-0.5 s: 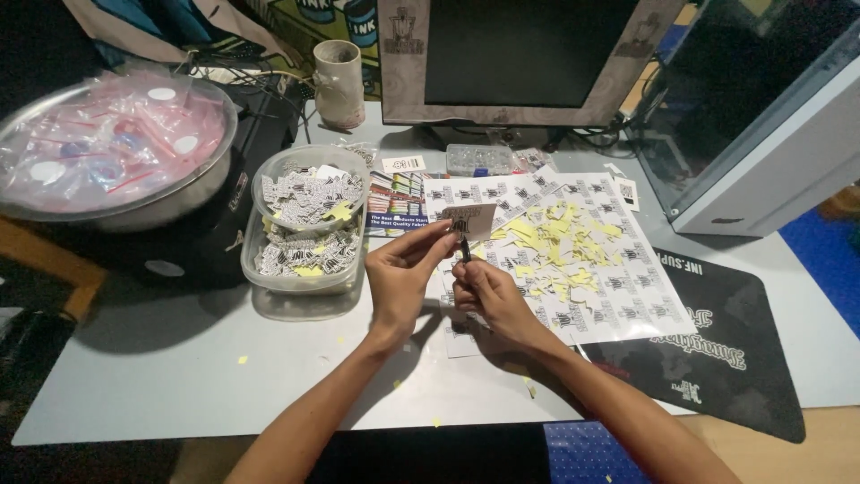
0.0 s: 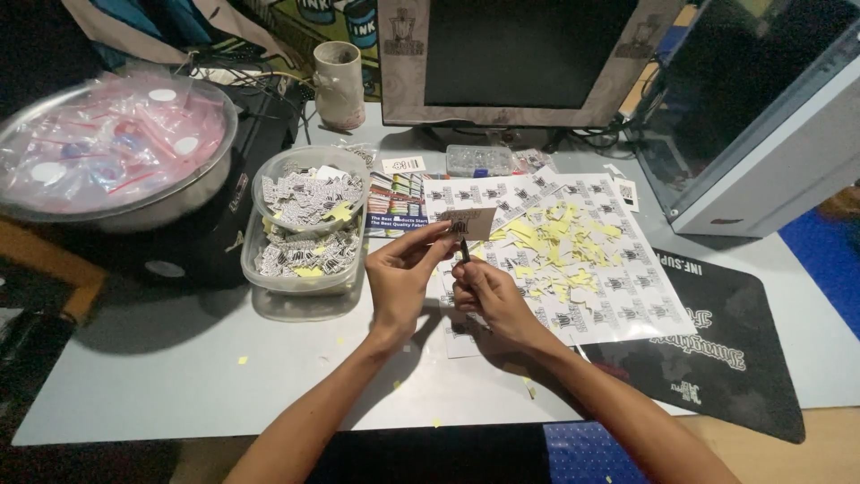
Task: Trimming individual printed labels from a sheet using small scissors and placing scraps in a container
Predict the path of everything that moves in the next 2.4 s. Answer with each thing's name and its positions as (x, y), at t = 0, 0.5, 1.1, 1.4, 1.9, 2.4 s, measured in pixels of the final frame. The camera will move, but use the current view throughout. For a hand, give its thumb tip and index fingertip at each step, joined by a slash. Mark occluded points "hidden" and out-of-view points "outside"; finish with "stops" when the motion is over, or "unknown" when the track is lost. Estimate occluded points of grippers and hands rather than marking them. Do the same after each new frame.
small printed paper label: (469, 223) (456, 214) (473, 236) (464, 241) (471, 250) (435, 219)
small black scissors: (464, 249) (499, 243) (515, 250) (508, 257) (520, 252) (473, 253)
left hand: (453, 240)/(446, 220) (448, 234)/(440, 219) (478, 255)/(470, 234) (467, 245)/(464, 231) (479, 256)/(473, 244) (440, 230)/(432, 219)
right hand: (465, 261)/(456, 290) (482, 259)/(469, 259) (491, 255)/(481, 255) (485, 257)/(475, 258) (495, 255)/(485, 248) (482, 257)/(449, 260)

